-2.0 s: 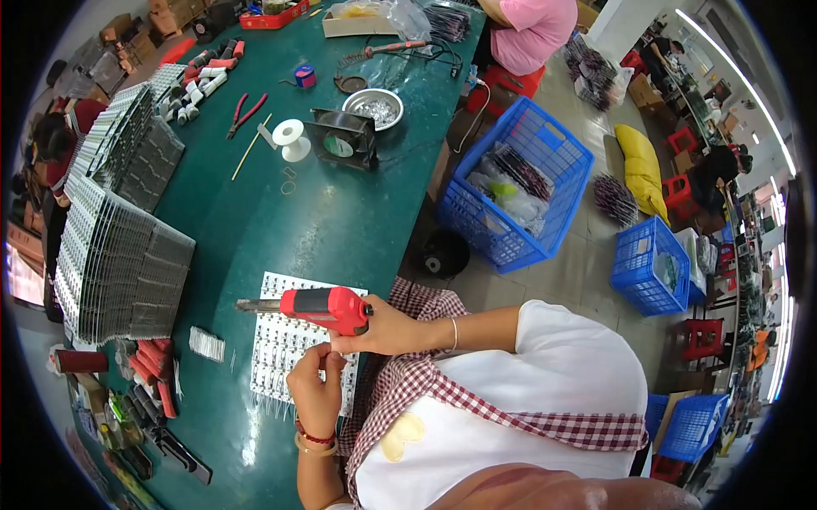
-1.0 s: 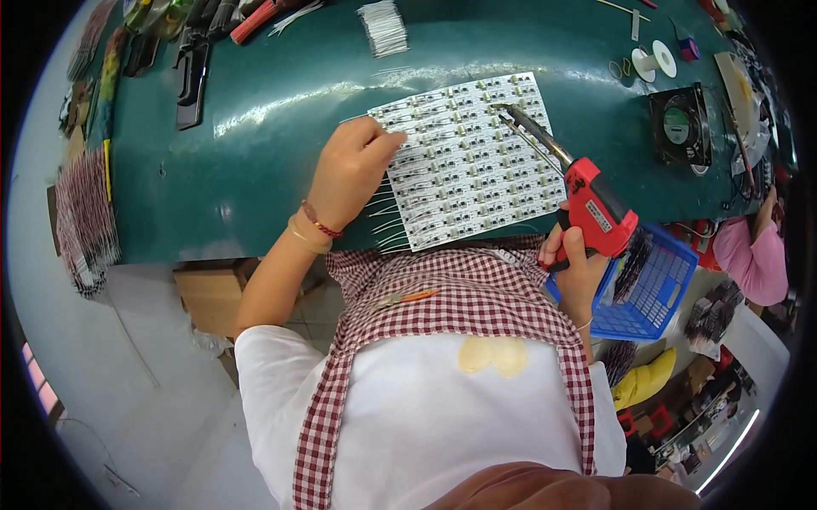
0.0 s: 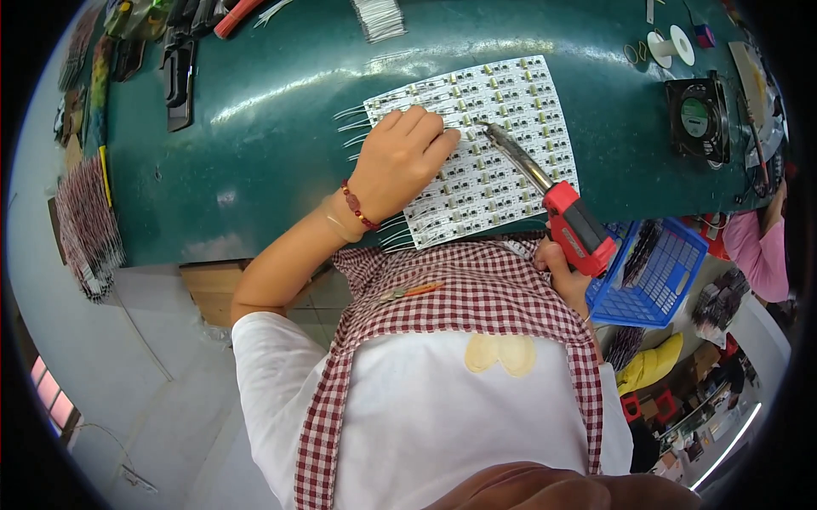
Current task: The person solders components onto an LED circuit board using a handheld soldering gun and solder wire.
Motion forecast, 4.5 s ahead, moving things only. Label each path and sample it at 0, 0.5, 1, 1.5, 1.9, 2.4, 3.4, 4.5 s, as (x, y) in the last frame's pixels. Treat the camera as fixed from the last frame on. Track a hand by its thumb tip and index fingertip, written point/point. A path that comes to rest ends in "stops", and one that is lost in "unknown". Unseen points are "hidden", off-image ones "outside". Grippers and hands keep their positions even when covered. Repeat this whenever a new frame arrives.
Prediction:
red and black soldering gun: (567, 214) (602, 193) (593, 183) (593, 181) (600, 201) (563, 213) (558, 217) (568, 217)
small bunch of short white wires: (429, 153) (463, 174) (461, 179) (460, 177) hidden hidden hidden hidden
left hand: (438, 150)/(454, 137) (446, 169)/(454, 162) (445, 172)/(453, 168) (444, 167)/(452, 165) (432, 151)/(444, 140) (438, 155)/(454, 140) stops
right hand: (541, 245)/(541, 240) (585, 223)/(571, 200) (576, 207)/(561, 189) (575, 204)/(563, 188) (584, 234)/(568, 198) (542, 245)/(538, 243) (533, 250)/(539, 243) (532, 253)/(542, 245)

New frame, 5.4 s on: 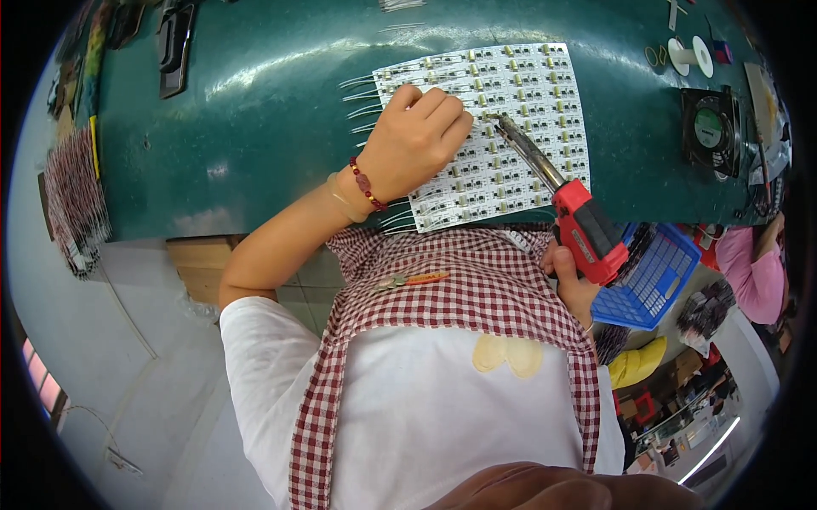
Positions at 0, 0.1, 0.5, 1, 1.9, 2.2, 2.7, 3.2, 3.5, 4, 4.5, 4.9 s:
red and black soldering gun: (578, 214) (575, 214) (565, 214) (572, 218) (577, 221) (568, 224) (568, 226) (569, 232) (564, 232) (577, 241) (569, 241) (574, 246)
left hand: (447, 132)/(464, 117) (447, 134)/(464, 119) (453, 138)/(468, 118) (450, 138)/(467, 121) (450, 137)/(466, 122) (452, 145)/(469, 129) (453, 149)/(470, 130) (454, 154)/(473, 135) (455, 157)/(472, 136) (453, 158)/(472, 141) (457, 165)/(474, 146) (457, 163)/(472, 147)
right hand: (546, 251)/(549, 237) (544, 251)/(549, 236) (537, 250)/(544, 235) (540, 254)/(545, 238) (545, 257)/(544, 240) (539, 258)/(541, 249) (537, 260)/(541, 245) (539, 263)/(541, 252) (538, 261)/(542, 251) (544, 274)/(547, 254) (537, 270)/(541, 262) (542, 273)/(544, 262)

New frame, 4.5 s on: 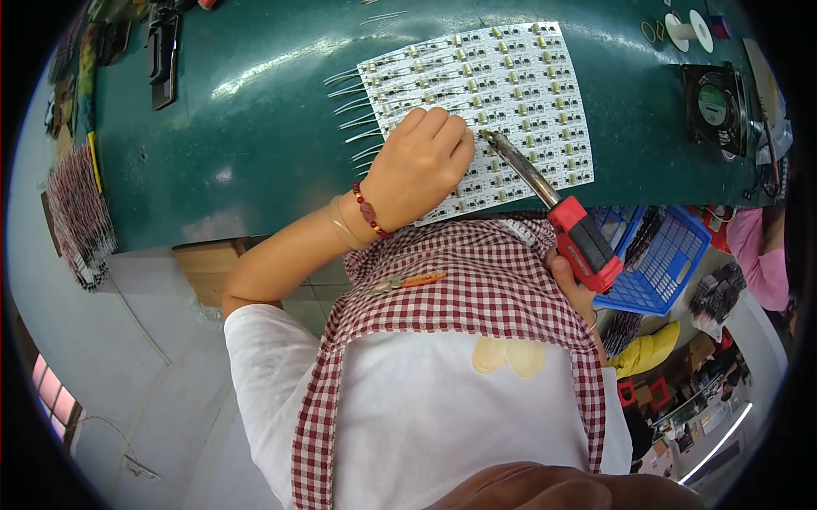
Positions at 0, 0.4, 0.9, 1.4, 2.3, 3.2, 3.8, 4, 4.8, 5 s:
red and black soldering gun: (574, 228) (580, 233) (577, 235) (574, 232) (575, 235) (572, 230) (580, 232) (538, 218) (581, 182) (546, 146)
left hand: (453, 155)/(469, 135) (453, 154)/(466, 135) (453, 158)/(469, 142) (454, 161)/(471, 139) (455, 163)/(471, 143) (455, 166)/(462, 145) (461, 158)/(481, 135) (432, 164)/(445, 142) (408, 152)/(410, 151) (444, 171)/(446, 171)
right hand: (543, 259)/(547, 252) (548, 262)/(550, 251) (546, 265)/(550, 254) (542, 264)/(547, 254) (545, 265)/(549, 253) (540, 261)/(546, 248) (543, 264)/(552, 249) (518, 250)/(538, 220) (554, 214)/(551, 203) (507, 201)/(520, 169)

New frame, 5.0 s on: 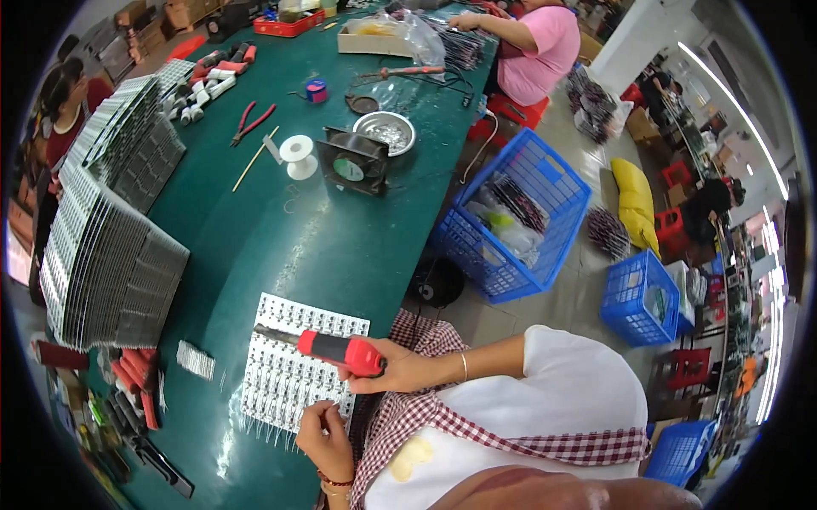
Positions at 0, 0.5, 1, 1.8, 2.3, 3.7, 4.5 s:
red and black soldering gun: (331, 348) (322, 352) (334, 365) (346, 367) (399, 313) (429, 336) (435, 339)
left hand: (330, 408)/(331, 407) (343, 398)/(345, 401) (345, 400)/(346, 400) (357, 400)/(353, 398) (315, 408)/(311, 397) unknown
right hand: (351, 393)/(340, 371) (343, 394)/(342, 385) (356, 404)/(341, 378) (363, 395)/(348, 368) (417, 349)/(399, 326) (444, 369)/(438, 360) (446, 371)/(445, 359)

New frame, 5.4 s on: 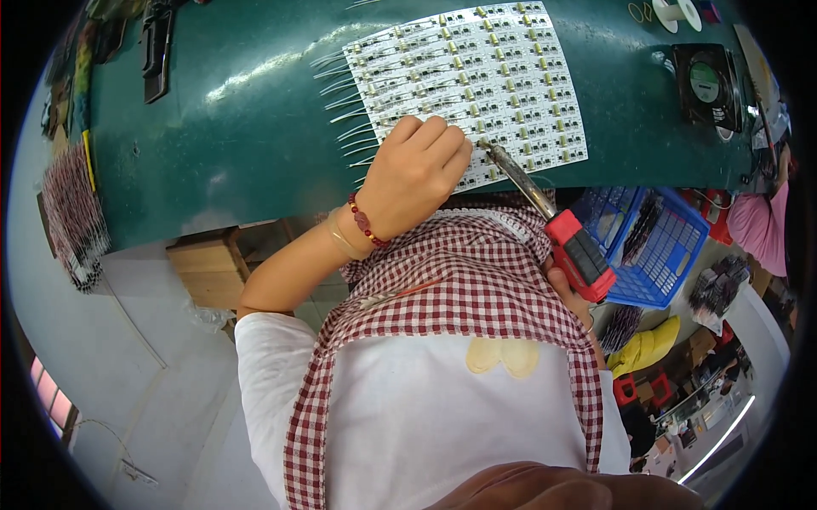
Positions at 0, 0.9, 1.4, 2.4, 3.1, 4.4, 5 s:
red and black soldering gun: (569, 241) (572, 244) (570, 246) (566, 252) (571, 253) (567, 256) (585, 251)

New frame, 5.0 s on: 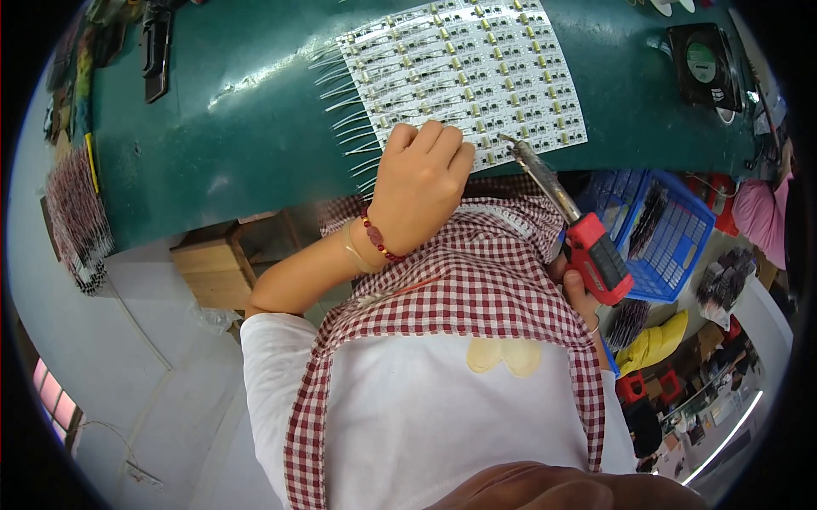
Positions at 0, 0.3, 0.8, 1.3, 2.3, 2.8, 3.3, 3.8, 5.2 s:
red and black soldering gun: (591, 245) (638, 219) (632, 213) (637, 206) (596, 233) (578, 241) (570, 245) (571, 248) (577, 250)
left hand: (456, 169)/(457, 160) (376, 12)/outside outside outside (452, 167)/(465, 151) stops
right hand: (551, 275)/(552, 259) (615, 246)/(605, 209) (611, 240)/(601, 204) (614, 233)/(606, 196) (575, 268)/(566, 237) (550, 274)/(551, 260) (541, 275)/(547, 262) (541, 277)/(549, 265) (547, 277)/(548, 273)

